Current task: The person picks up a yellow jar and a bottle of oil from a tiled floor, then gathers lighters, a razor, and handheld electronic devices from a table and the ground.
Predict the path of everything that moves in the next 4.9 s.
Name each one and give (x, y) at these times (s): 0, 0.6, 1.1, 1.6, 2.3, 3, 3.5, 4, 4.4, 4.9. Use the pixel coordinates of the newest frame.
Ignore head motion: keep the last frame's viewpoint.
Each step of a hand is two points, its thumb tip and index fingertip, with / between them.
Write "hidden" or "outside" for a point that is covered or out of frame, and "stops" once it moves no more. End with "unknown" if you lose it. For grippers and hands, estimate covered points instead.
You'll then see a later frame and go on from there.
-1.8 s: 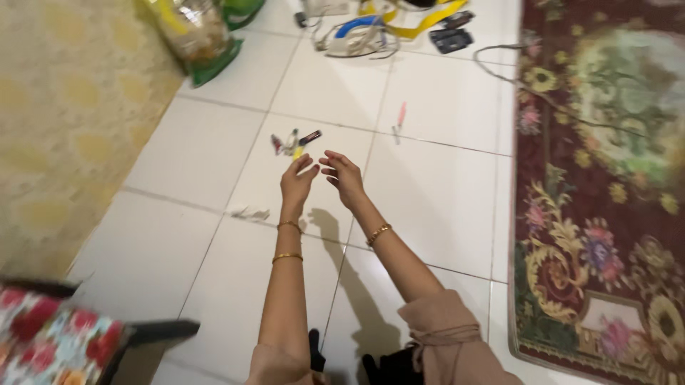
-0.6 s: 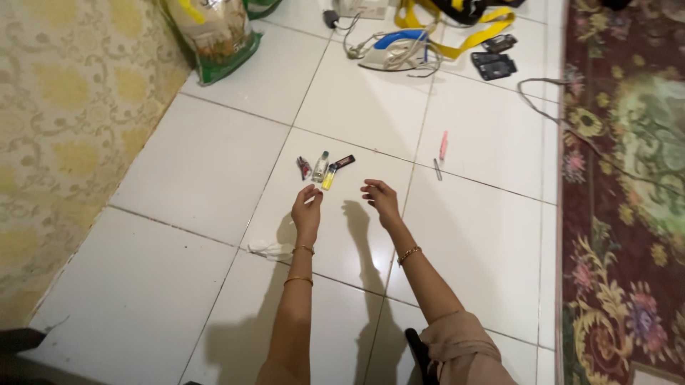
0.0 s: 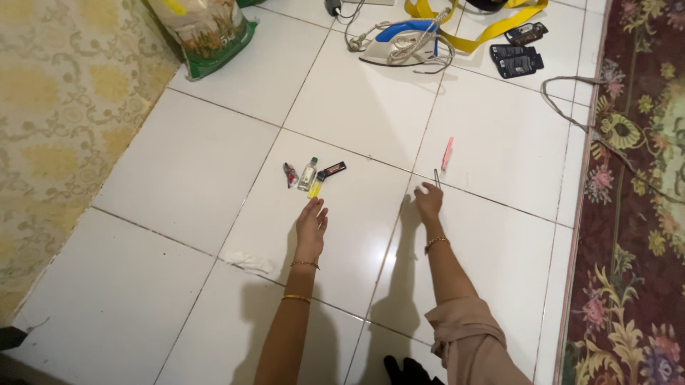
pink curved tweezers: (447, 154) (447, 154) (447, 154) (447, 154) (418, 161) (386, 186) (375, 196) (361, 214) (310, 239) (258, 250)
small metal tweezers: (437, 179) (410, 190) (378, 200) (340, 203) (321, 204) (330, 199) (317, 212) (313, 228) (300, 231) (252, 243)
crumpled white tissue: (249, 262) (249, 262) (249, 262) (249, 262) (249, 262) (249, 262) (249, 262) (249, 262) (249, 262) (270, 274)
clear plastic tweezer cap: hidden hidden hidden hidden hidden (373, 189) (289, 315) stops
left hand: (318, 205)/(316, 199) (341, 209)/(339, 204) (337, 204)/(337, 197) (338, 198)/(341, 194) (310, 210)/(316, 208) (335, 215)/(333, 203) (321, 222)/(320, 212) (319, 232)/(315, 221) (310, 233)/(308, 227) (263, 246)/(262, 238)
right hand: (414, 189)/(423, 181) (404, 201)/(406, 199) (377, 205)/(375, 201) (361, 191)/(364, 184) (406, 196)/(405, 185) (386, 207)/(379, 193) (379, 210)/(370, 197) (368, 217)/(372, 217) (315, 233)/(312, 229) (281, 278)/(273, 266)

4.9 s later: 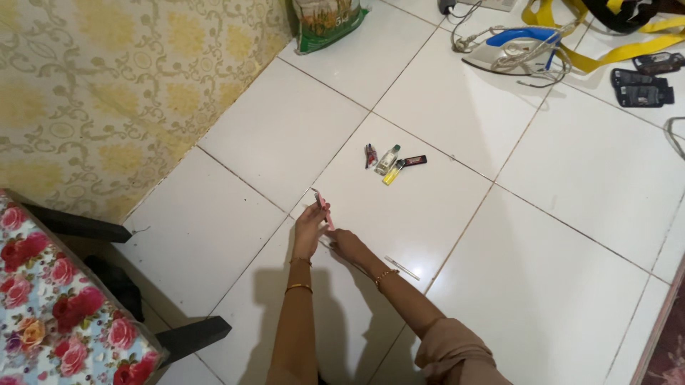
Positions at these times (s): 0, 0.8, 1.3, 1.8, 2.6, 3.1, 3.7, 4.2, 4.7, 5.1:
pink curved tweezers: (324, 211) (366, 190) (390, 203) (406, 193) (393, 183) (398, 192) (396, 179) (403, 190) (399, 189) (395, 182)
small metal tweezers: (319, 203) (357, 201) (382, 207) (395, 201) (382, 197) (387, 202) (387, 195) (393, 203) (387, 205) (385, 194)
crumpled white tissue: (325, 237) (362, 203) (379, 194) (431, 154) (382, 191) (395, 174) (386, 187) (399, 180) (388, 197) (409, 195)
left hand: (324, 209)/(324, 202) (358, 214)/(361, 207) (383, 219)/(385, 213) (392, 213)/(396, 208) (381, 206)/(385, 204) (383, 214)/(388, 210) (386, 205)/(389, 201) (391, 211)/(394, 209) (388, 212)/(391, 206) (383, 207)/(387, 200)
right hand: (331, 245)/(326, 232) (371, 211)/(373, 202) (394, 191)/(394, 203) (446, 159)/(444, 172) (394, 194)/(392, 198) (409, 176)/(406, 180) (398, 193)/(394, 192) (408, 185)/(408, 192) (399, 196)/(400, 204) (409, 192)/(411, 193)

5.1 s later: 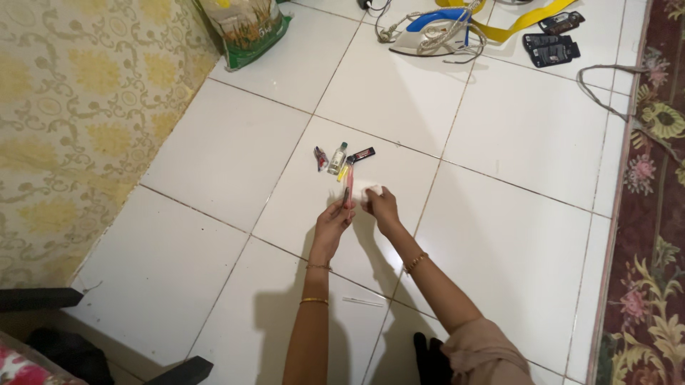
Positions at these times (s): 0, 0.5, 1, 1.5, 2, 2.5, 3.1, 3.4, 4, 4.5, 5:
pink curved tweezers: (350, 182) (347, 180) (364, 187) (349, 178) (362, 196) (356, 183) (369, 187) (379, 188) (356, 175) (363, 183) (365, 173)
small metal tweezers: (346, 196) (344, 194) (360, 199) (347, 189) (358, 201) (348, 189) (361, 197) (368, 202) (347, 182) (352, 184) (357, 185)
crumpled white tissue: (366, 192) (340, 190) (355, 188) (379, 161) (365, 165) (351, 178) (363, 173) (380, 160) (358, 168) (360, 181) (366, 187)
left hand: (346, 208)/(349, 201) (345, 204)/(349, 199) (358, 208)/(363, 205) (354, 198)/(360, 191) (366, 216)/(367, 198) (353, 203)/(357, 199) (366, 201)/(369, 199) (373, 205)/(377, 205) (348, 195)/(358, 193) (356, 199)/(358, 195) (354, 198)/(362, 201)
right hand: (369, 189)/(372, 190) (363, 190)/(356, 190) (367, 184)/(361, 195) (392, 167)/(385, 169) (371, 174)/(372, 171) (367, 183)/(361, 187) (373, 172)/(373, 184) (390, 159)/(390, 171) (370, 179)/(365, 187) (358, 183)/(365, 177) (367, 185)/(374, 190)

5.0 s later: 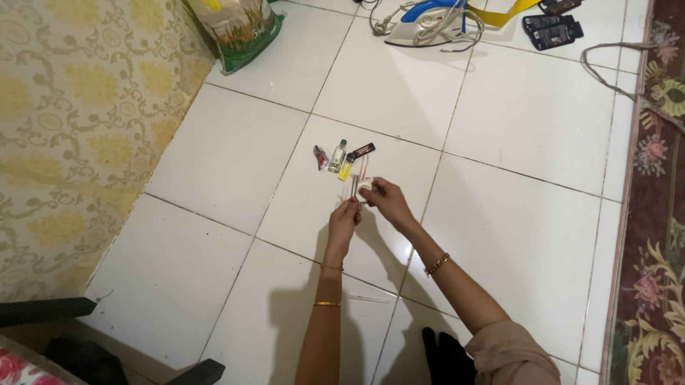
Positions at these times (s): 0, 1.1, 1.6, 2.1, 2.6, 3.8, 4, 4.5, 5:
pink curved tweezers: (362, 174) (367, 187) (369, 186) (372, 185) (397, 191) (372, 181) (369, 182) (385, 194) (356, 188)
small metal tweezers: (354, 187) (362, 193) (364, 194) (367, 188) (389, 202) (375, 193) (375, 195) (375, 209) (350, 197)
crumpled white tissue: (364, 189) (369, 174) (370, 171) (364, 175) (391, 145) (369, 173) (368, 177) (390, 161) (349, 197)
left hand: (352, 200)/(361, 203) (361, 207)/(372, 211) (368, 208)/(376, 211) (375, 200)/(386, 204) (390, 215)/(396, 222) (369, 206)/(371, 203) (369, 206)/(370, 206) (376, 217)/(382, 217) (355, 210)/(357, 210)
right hand: (364, 187)/(372, 191) (372, 178)/(375, 180) (375, 176)/(370, 176) (374, 171)/(369, 170) (407, 141)/(401, 143) (373, 180)/(368, 186) (373, 180)/(368, 185) (389, 176)/(389, 174) (358, 197)/(352, 193)

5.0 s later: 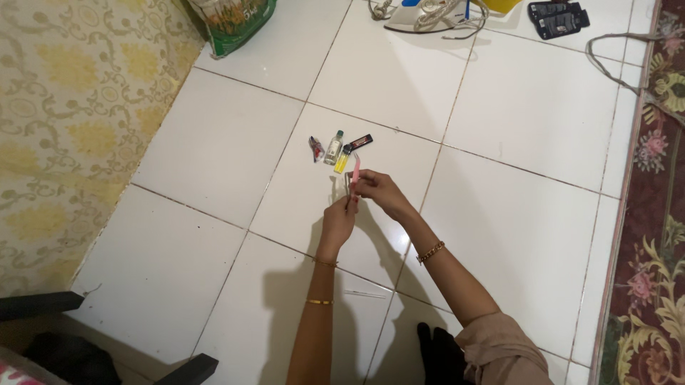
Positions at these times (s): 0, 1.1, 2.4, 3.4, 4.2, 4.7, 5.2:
pink curved tweezers: (354, 176) (331, 185) (342, 189) (342, 187) (344, 185) (332, 190) (247, 242)
small metal tweezers: (348, 186) (328, 192) (331, 203) (328, 199) hidden hidden hidden
clear plastic tweezer cap: (365, 294) (347, 249) (359, 160) (359, 169) hidden hidden hidden
left hand: (353, 199)/(355, 199) (332, 203)/(332, 195) (338, 207)/(340, 199) (333, 200)/(331, 193) (349, 207)/(350, 198) (337, 213)/(337, 205) (263, 260)/(257, 245)
right hand: (356, 186)/(350, 181) (349, 237)/(349, 236) (366, 154)/(364, 152) (366, 177)/(357, 170) (346, 180)/(352, 173) (348, 172)/(341, 173) (265, 247)/(256, 242)

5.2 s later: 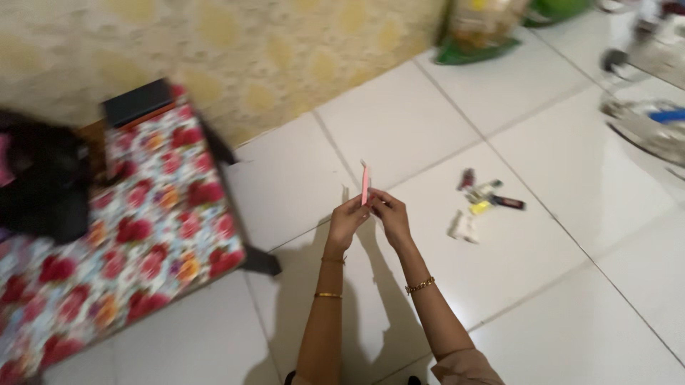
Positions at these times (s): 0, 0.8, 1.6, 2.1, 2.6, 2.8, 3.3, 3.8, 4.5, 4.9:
pink curved tweezers: (365, 185) (163, 231) outside outside outside outside outside hidden hidden hidden
left hand: (366, 206)/(368, 194) (178, 252)/(171, 243) outside outside outside outside outside outside outside (65, 186)/(70, 171)
right hand: (374, 198)/(369, 191) (180, 237)/(175, 226) outside outside outside outside outside (1, 208)/(1, 203) outside (76, 187)/(73, 186)

